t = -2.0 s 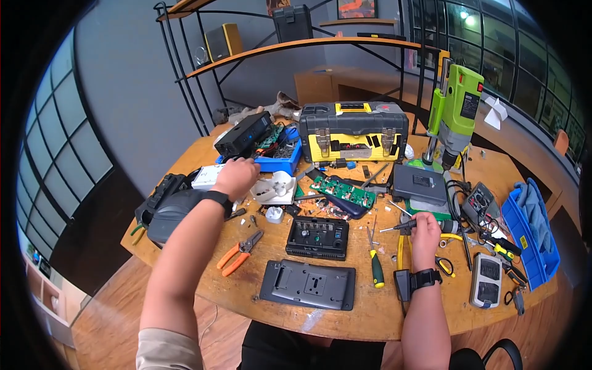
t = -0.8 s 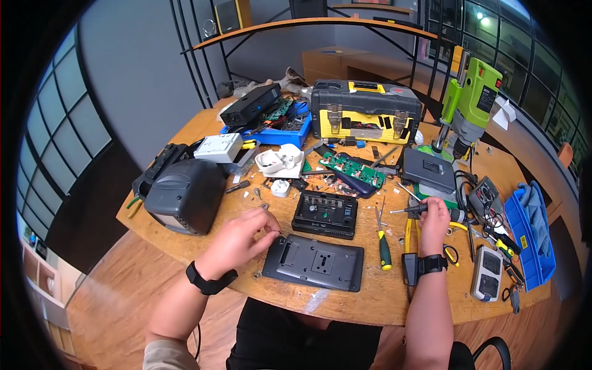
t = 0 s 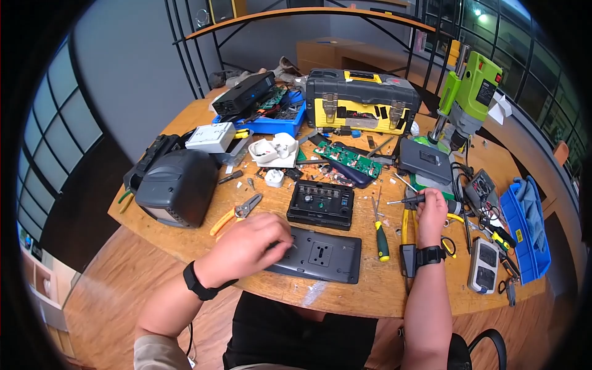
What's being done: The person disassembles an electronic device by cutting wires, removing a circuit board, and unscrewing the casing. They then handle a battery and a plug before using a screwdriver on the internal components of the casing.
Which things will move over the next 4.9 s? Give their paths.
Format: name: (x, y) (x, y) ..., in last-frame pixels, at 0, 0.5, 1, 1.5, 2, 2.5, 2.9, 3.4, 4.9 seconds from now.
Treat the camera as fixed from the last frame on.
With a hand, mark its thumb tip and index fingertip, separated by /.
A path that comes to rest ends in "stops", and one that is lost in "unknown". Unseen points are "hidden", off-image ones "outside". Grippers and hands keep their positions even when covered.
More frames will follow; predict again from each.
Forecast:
black-handled screwdriver: (413, 200) (410, 200) (411, 200) (411, 201) (415, 204) (415, 205) (413, 205) (413, 205) (320, 224)
small screw: (294, 246) (301, 235) (311, 241) (307, 229) (303, 218) hidden hidden hidden hidden
left hand: (287, 248)/(285, 244) (296, 235)/(292, 231) (305, 238)/(302, 235) (304, 241)/(302, 237) (296, 219)/(293, 214) (301, 238)/(301, 232) (300, 244)/(304, 236) (301, 245)/(307, 238) (281, 271)/(303, 231)
right hand: (428, 189)/(422, 194) (427, 188)/(420, 193) (428, 188)/(421, 193) (427, 189)/(421, 193) (431, 190)/(424, 196) (431, 190)/(425, 196) (430, 190)/(424, 196) (428, 189)/(423, 195) (315, 228)/(315, 221)

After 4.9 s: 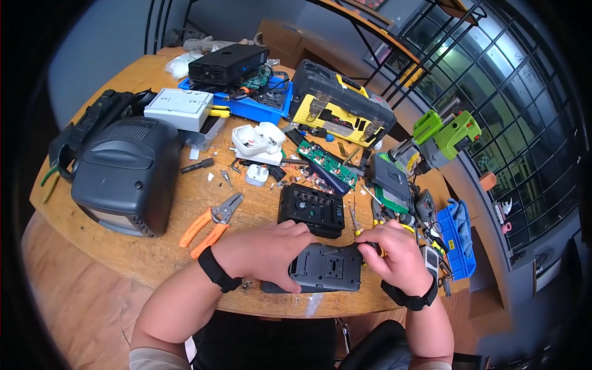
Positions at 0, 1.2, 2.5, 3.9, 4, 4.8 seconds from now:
black-handled screwdriver: (364, 245) (336, 240) (345, 243) (349, 242) stops
right hand: (357, 249)/(360, 243) (338, 243)/(350, 235) (349, 247)/(355, 233) (348, 253)/(358, 238) (345, 249)/(353, 233) (353, 254)/(351, 240)

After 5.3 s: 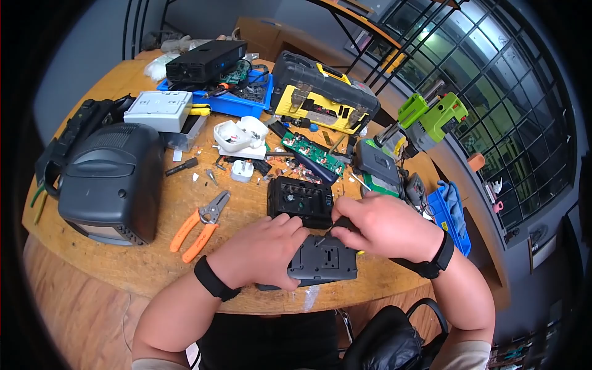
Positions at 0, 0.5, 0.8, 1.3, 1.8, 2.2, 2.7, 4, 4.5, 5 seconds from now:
left hand: (292, 278)/(301, 238) (293, 278)/(302, 238) (293, 279)/(302, 239) (293, 278)/(301, 239) (293, 279)/(303, 239) (296, 278)/(308, 234) (296, 279)/(310, 237) (293, 279)/(307, 235) (295, 282)/(310, 237) (282, 255)/(291, 232)
right hand: (335, 234)/(345, 220) (351, 233)/(355, 219) (345, 236)/(353, 221) (339, 243)/(342, 226) (343, 233)/(353, 220) (347, 234)/(351, 219) (350, 236)/(351, 221) (390, 232)/(383, 226) (343, 286)/(348, 247) (340, 287)/(344, 242)

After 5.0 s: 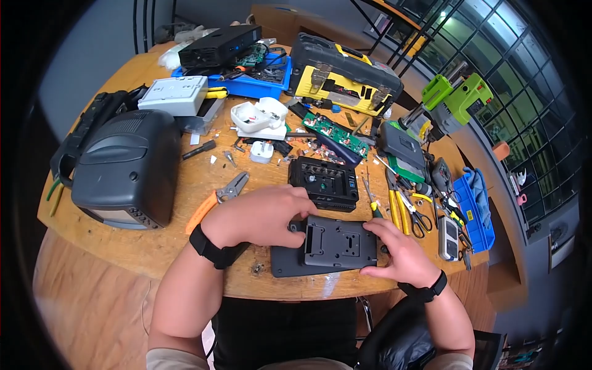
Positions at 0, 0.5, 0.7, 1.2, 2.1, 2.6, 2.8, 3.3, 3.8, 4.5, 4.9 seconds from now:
flat dark casing panel: (316, 256) (316, 256) (316, 256) (356, 263) (377, 242) (361, 219) (352, 216) (340, 219) (337, 205) (326, 230) (349, 232)
left hand: (301, 238)/(311, 214) (296, 247)/(315, 218) (302, 256)/(319, 218) (306, 271)/(321, 221) (306, 276)/(323, 221) (304, 277)/(323, 233) (313, 275)/(324, 231) (306, 258)/(319, 237) (290, 236)/(323, 226) (292, 252)/(317, 230) (312, 276)/(321, 236)

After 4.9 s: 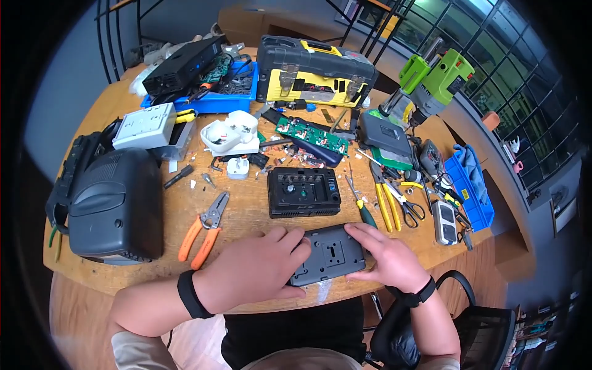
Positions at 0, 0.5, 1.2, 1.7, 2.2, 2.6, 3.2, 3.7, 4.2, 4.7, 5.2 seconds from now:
black-handled screwdriver: hidden hidden hidden hidden hidden (395, 243) (386, 246) (336, 240) (330, 236) (317, 235) (318, 237)
left hand: (300, 288)/(303, 248) (297, 286)/(296, 248) (294, 288)/(299, 245) (294, 289)/(297, 246) (294, 289)/(293, 249) stops
right hand: (349, 277)/(348, 226) (347, 277)/(346, 226) (346, 278)/(345, 228) (346, 279)/(345, 229) (345, 276)/(345, 228) (372, 254)/(377, 214) (400, 232)/(392, 231) (337, 234)/(338, 235) (324, 235)/(325, 227) (326, 246)/(328, 228) (329, 244)/(340, 228)

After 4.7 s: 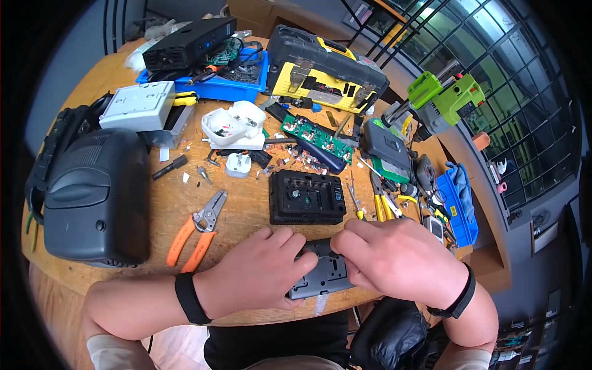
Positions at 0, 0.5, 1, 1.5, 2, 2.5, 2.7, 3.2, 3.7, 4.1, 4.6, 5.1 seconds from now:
right hand: (345, 264)/(350, 246) (347, 261)/(361, 246) (347, 264)/(359, 250) (354, 265)/(356, 246) (351, 264)/(359, 248) (354, 261)/(361, 245) (350, 262)/(364, 248) (351, 266)/(359, 250) (351, 258)/(363, 242) (353, 262)/(363, 245) (349, 264)/(361, 253) (350, 263)/(361, 251)

